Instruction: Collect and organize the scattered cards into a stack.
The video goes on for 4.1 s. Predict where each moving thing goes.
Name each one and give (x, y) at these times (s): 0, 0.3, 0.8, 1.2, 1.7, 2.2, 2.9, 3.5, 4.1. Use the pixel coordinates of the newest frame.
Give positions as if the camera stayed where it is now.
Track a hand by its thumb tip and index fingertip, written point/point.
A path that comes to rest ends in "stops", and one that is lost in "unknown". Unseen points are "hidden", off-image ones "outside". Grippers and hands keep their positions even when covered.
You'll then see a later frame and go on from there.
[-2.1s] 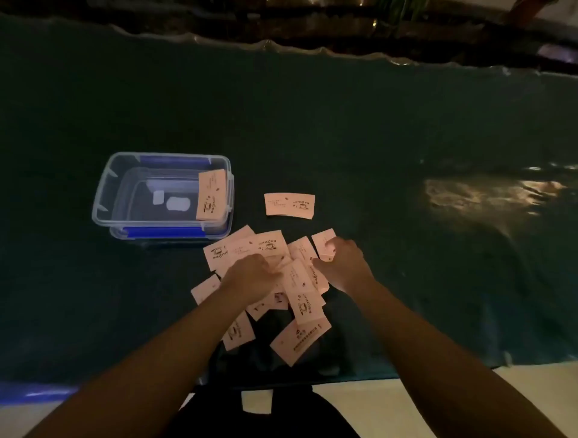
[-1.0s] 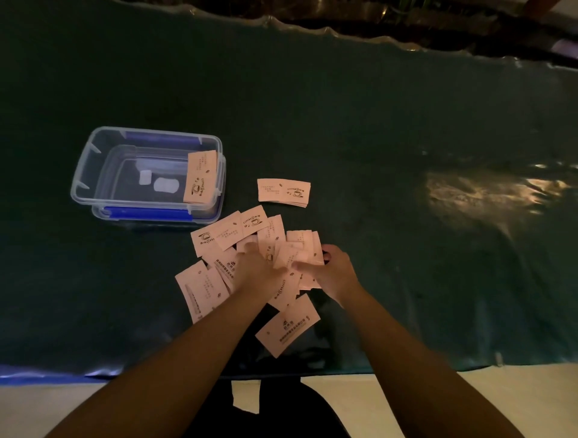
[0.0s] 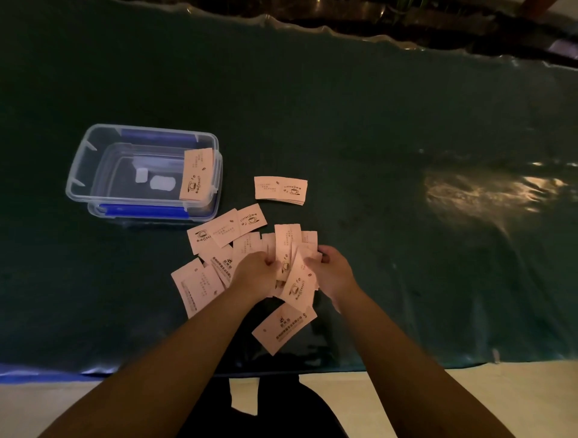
bunch of pink printed cards: (293, 264) (293, 263) (293, 261) (295, 259) (302, 255) (303, 255) (294, 256) (297, 253) (275, 260)
left hand: (278, 260)/(278, 264) (280, 262)/(269, 254) (278, 263)/(277, 254) (282, 263)/(281, 252) (297, 248)/(288, 247) (300, 243)/(291, 249) (248, 242)/(236, 212) (257, 268)/(268, 245) (255, 286)/(238, 259)
right hand: (307, 259)/(313, 247) (299, 260)/(312, 242) (294, 254)/(303, 244) (294, 256)/(301, 247) (302, 256)/(301, 247) (300, 253)/(302, 241) (288, 252)/(292, 240) (290, 251)/(295, 237) (266, 257)/(276, 253)

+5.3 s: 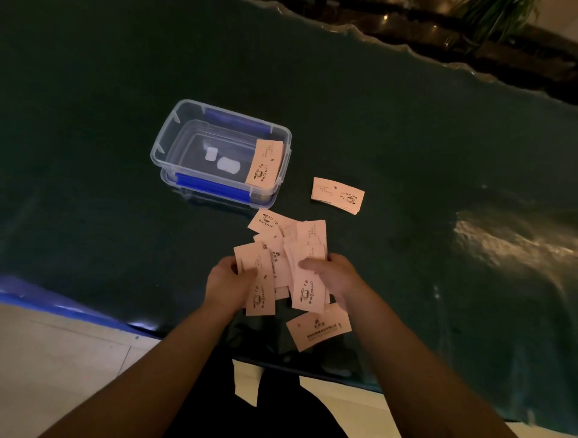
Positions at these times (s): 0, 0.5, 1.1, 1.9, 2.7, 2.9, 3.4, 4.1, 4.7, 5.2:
bunch of pink printed cards: (303, 266) (292, 266) (301, 268) (314, 274) (325, 266) (334, 262) (348, 268) (354, 264) (363, 296) (359, 299)
left hand: (252, 268)/(246, 261) (255, 259)/(257, 254) (272, 257)/(270, 246) (261, 258)/(251, 239) (298, 267)/(306, 266) (317, 276)/(323, 275) (292, 249)/(301, 213) (330, 250)/(337, 251) (298, 325)/(292, 278) (329, 303)/(320, 276)
right hand: (300, 263)/(305, 259) (301, 261)/(301, 256) (302, 266)/(304, 254) (314, 263)/(312, 256) (328, 257)/(326, 251) (333, 255)/(336, 247) (348, 259)/(351, 251) (360, 258)/(353, 251) (365, 288)/(356, 284) (360, 290)/(353, 286)

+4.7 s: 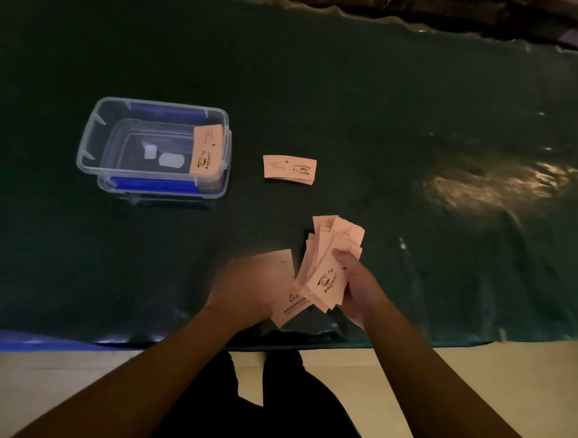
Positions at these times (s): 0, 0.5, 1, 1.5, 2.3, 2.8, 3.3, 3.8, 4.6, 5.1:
bunch of pink printed cards: (331, 262) (327, 265) (354, 267) (350, 263) (331, 268) (334, 260) (344, 258) (338, 254) (302, 240) (304, 235)
left hand: (274, 304)/(260, 261) (299, 275)/(287, 252) (301, 316)/(288, 280) (254, 281)/(285, 258) (272, 294)/(263, 250) (272, 265)/(242, 243) (294, 283)/(292, 242) (288, 252)/(261, 216) (270, 231)/(259, 238) (303, 208)/(285, 223)
right hand: (331, 253)/(323, 252) (326, 256)/(319, 254) (361, 259)/(353, 254) (360, 255)/(351, 248) (338, 260)/(329, 255) (342, 251)/(334, 247) (351, 250)/(343, 244) (344, 243)/(336, 241) (299, 231)/(302, 223) (296, 230)/(299, 217)

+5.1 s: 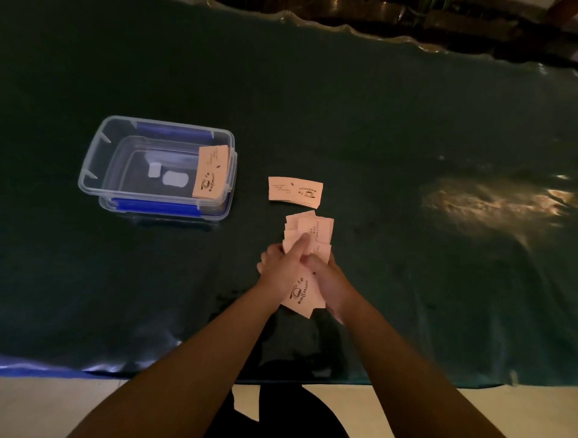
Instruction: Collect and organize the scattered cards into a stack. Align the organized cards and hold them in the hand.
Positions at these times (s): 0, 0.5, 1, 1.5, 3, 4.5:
bunch of pink printed cards: (306, 262) (309, 240) (304, 185) (301, 173) (303, 180) (309, 199)
left hand: (306, 235)/(287, 247) (307, 228)/(312, 227) (312, 190)/(302, 182) (282, 167)/(281, 167) (297, 174)/(281, 169) (321, 232)/(297, 176)
right hand: (298, 258)/(302, 241) (316, 236)/(311, 225) (325, 201)/(340, 185) (317, 180)/(326, 170) (315, 183)/(318, 177) (325, 180)/(320, 173)

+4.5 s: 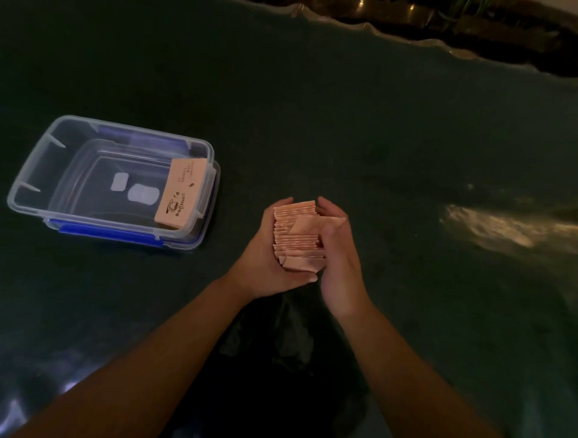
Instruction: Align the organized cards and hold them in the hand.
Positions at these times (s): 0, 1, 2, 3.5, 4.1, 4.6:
bunch of pink printed cards: (299, 236) (294, 237) (297, 235) (302, 254) (304, 253) (306, 258)
left hand: (312, 277)/(289, 203) (301, 243)/(285, 206) (307, 231)/(298, 212) (293, 285)/(280, 215) (288, 236)/(282, 221) (276, 227)/(285, 220)
right hand: (317, 220)/(316, 204) (306, 221)/(313, 195) (315, 216)/(301, 206) (307, 291)/(338, 227) (329, 247)/(341, 229) (343, 239)/(333, 234)

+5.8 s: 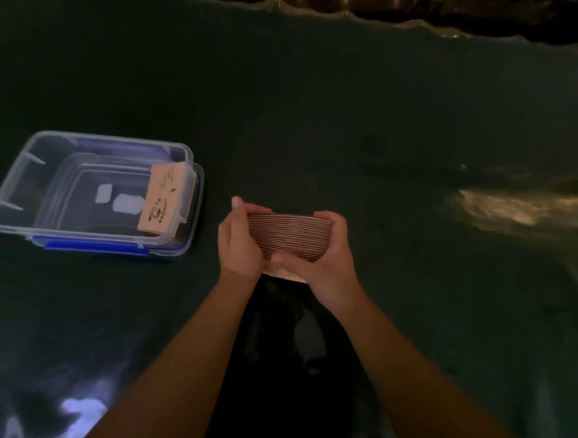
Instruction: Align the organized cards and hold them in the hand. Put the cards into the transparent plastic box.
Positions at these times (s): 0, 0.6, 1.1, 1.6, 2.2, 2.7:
bunch of pink printed cards: (289, 243) (254, 230) (125, 200) (16, 157) (97, 180) (116, 190)
left hand: (232, 196)/(272, 216) (166, 197)/(213, 182) (98, 161)/(154, 165) (8, 130)/(43, 141) (96, 154)/(113, 171) (116, 169)/(123, 188)
right hand: (272, 263)/(309, 217) (246, 261)/(285, 193) (105, 210)/(164, 164) outside/(23, 171) (100, 191)/(96, 204) (106, 195)/(110, 201)

